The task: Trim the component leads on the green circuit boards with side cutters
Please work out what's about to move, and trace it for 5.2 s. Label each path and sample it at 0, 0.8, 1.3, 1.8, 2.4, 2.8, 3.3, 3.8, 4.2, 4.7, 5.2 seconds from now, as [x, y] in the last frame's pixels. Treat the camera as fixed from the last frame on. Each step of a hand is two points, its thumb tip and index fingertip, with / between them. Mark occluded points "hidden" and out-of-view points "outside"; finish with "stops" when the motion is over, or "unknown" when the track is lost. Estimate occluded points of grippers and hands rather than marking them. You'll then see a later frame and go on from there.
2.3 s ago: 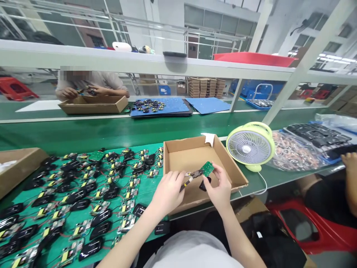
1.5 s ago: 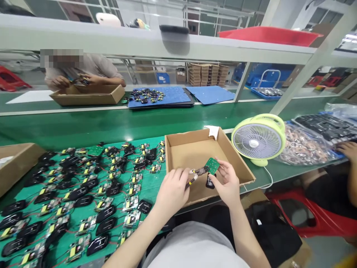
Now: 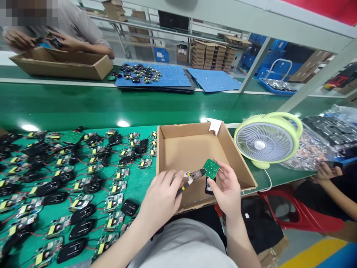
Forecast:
side cutters with black, yellow and white handles: [189, 179] [189, 181] [189, 181] [189, 182] [189, 183] [190, 182] [189, 181] [189, 181] [190, 181] [199, 177] [201, 177]
green circuit board with wired black plug: [211, 169] [209, 171] [210, 170] [210, 171] [209, 171] [209, 170] [208, 170] [208, 170] [211, 171] [216, 169] [223, 166]
left hand: [176, 186]/[184, 174] [171, 189]/[184, 179] [174, 188]/[183, 176] [174, 188]/[182, 177] [170, 192]/[181, 186] [170, 190]/[181, 185] [172, 190]/[182, 178] [173, 187]/[184, 175] [177, 185]/[185, 184] [185, 181]/[191, 180] [187, 182]/[192, 181]
right hand: [209, 179]/[216, 163] [208, 180]/[214, 164] [209, 179]/[216, 164] [208, 180]/[214, 165] [209, 181]/[215, 165] [208, 179]/[214, 164] [208, 178]/[213, 163] [207, 179]/[214, 163] [209, 181]/[217, 165] [216, 179]/[222, 163] [222, 175]/[229, 162]

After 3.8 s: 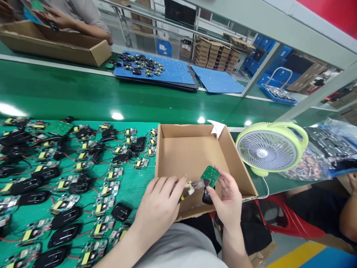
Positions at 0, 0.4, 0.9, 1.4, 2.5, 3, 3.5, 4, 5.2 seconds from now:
side cutters with black, yellow and white handles: [190, 188] [191, 187] [200, 183] [202, 183] [202, 182] [201, 182] [200, 184] [201, 182] [202, 187]
green circuit board with wired black plug: [210, 176] [213, 178] [218, 176] [225, 172] [222, 175] [221, 176] [221, 176] [220, 177] [218, 181]
left hand: [172, 193]/[185, 180] [176, 191]/[185, 191] [185, 187]/[192, 186] [187, 187]/[191, 186] [186, 187]/[192, 186] [186, 187]/[191, 189] [181, 190]/[192, 190] [185, 187]/[193, 185] [187, 190]/[192, 192]
right hand: [209, 186]/[217, 170] [211, 189]/[221, 172] [218, 186]/[225, 170] [223, 182]/[232, 169] [220, 184]/[228, 174] [220, 184]/[227, 174] [220, 185]/[227, 175] [219, 185]/[227, 173] [219, 191]/[224, 177]

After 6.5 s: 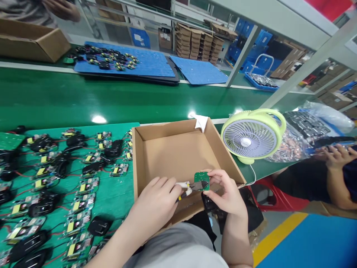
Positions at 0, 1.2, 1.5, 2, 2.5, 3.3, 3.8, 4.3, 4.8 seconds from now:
green circuit board with wired black plug: [202, 180] [202, 180] [202, 183] [203, 186] [203, 177] [205, 171] [202, 170] [205, 169] [206, 170]
left hand: [170, 193]/[177, 196] [171, 192]/[177, 192] [172, 193]/[177, 197] [170, 193]/[177, 197] [172, 191]/[177, 189] [171, 191]/[176, 191] [169, 190]/[176, 189] stops
right hand: [204, 191]/[207, 176] [203, 190]/[206, 176] [204, 194]/[206, 179] [205, 198]/[207, 182] [202, 187]/[211, 172] [206, 180]/[209, 170] [211, 176]/[206, 170] stops

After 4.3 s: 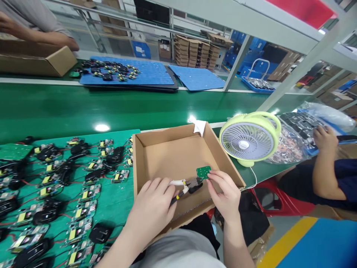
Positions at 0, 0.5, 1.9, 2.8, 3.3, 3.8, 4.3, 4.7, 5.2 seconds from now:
side cutters with black, yellow and white handles: [184, 187] [184, 187] [184, 190] [184, 182] [182, 177] [181, 175] [183, 181] [185, 183] [186, 186]
green circuit board with wired black plug: [204, 173] [205, 173] [204, 177] [211, 180] [211, 192] [220, 190] [214, 175] [208, 177] [207, 179]
left hand: [170, 192]/[173, 194] [168, 194]/[173, 195] [166, 197]/[176, 198] [172, 190]/[174, 186] [177, 184]/[171, 188] [181, 184]/[174, 180] [178, 186]/[174, 190] [173, 193]/[178, 189] [173, 195]/[179, 188]
right hand: [211, 178]/[206, 177] [212, 179]/[206, 178] [212, 183]/[207, 185] [218, 182]/[220, 179] [219, 200]/[221, 191] [223, 199]/[230, 187] [212, 180]/[221, 170] [207, 183]/[213, 173] [206, 183]/[209, 173]

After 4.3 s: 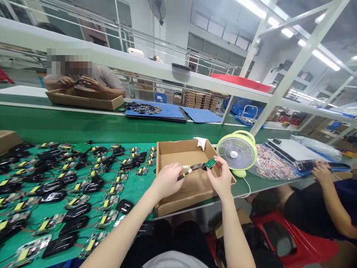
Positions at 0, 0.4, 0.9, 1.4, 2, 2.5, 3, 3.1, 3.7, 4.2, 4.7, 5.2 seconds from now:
side cutters with black, yellow and white handles: [188, 170] [190, 173] [190, 175] [191, 176] [191, 177] [191, 175] [191, 175] [191, 176] [191, 178] [190, 177] [190, 179] [190, 174]
green circuit board with wired black plug: [210, 164] [205, 167] [205, 168] [205, 168] [206, 170] [206, 171] [206, 171] [206, 171] [206, 172] [206, 172] [206, 172] [206, 166]
left hand: [185, 174]/[181, 177] [180, 179]/[184, 177] [181, 179]/[185, 177] [181, 180]/[185, 177] [180, 182]/[184, 181] [181, 178]/[184, 180] [182, 175]/[184, 179] [182, 176]/[184, 179] [181, 179]/[183, 181] [182, 175]/[185, 176] [181, 179]/[182, 180] [189, 177]/[186, 182]
right hand: [208, 168]/[214, 159] [205, 173]/[209, 162] [205, 174]/[206, 162] [205, 173]/[208, 163] [205, 174]/[209, 165] [205, 176]/[208, 166] [206, 176]/[207, 166] [206, 176]/[207, 166] [206, 176]/[207, 167] [206, 177]/[206, 168] [206, 177]/[206, 167] [204, 168]/[206, 161]

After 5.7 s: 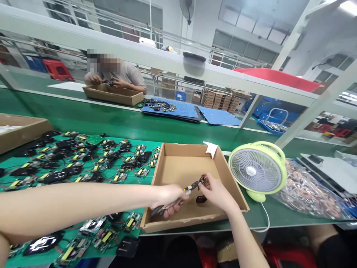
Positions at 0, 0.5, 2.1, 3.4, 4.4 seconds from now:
side cutters with black, yellow and white handles: [181, 197] [181, 196] [124, 203] [132, 206] [151, 209]
green circuit board with wired black plug: [201, 181] [202, 183] [193, 195] [185, 193] [181, 192]
left hand: [193, 197]/[185, 209] [192, 199]/[185, 207] [131, 211]/[142, 206] [131, 218]/[137, 199] [136, 215]/[135, 220]
right hand: [200, 185]/[200, 183] [200, 185]/[201, 186] [189, 201]/[198, 192] [186, 200]/[186, 193] [186, 201]/[181, 194]

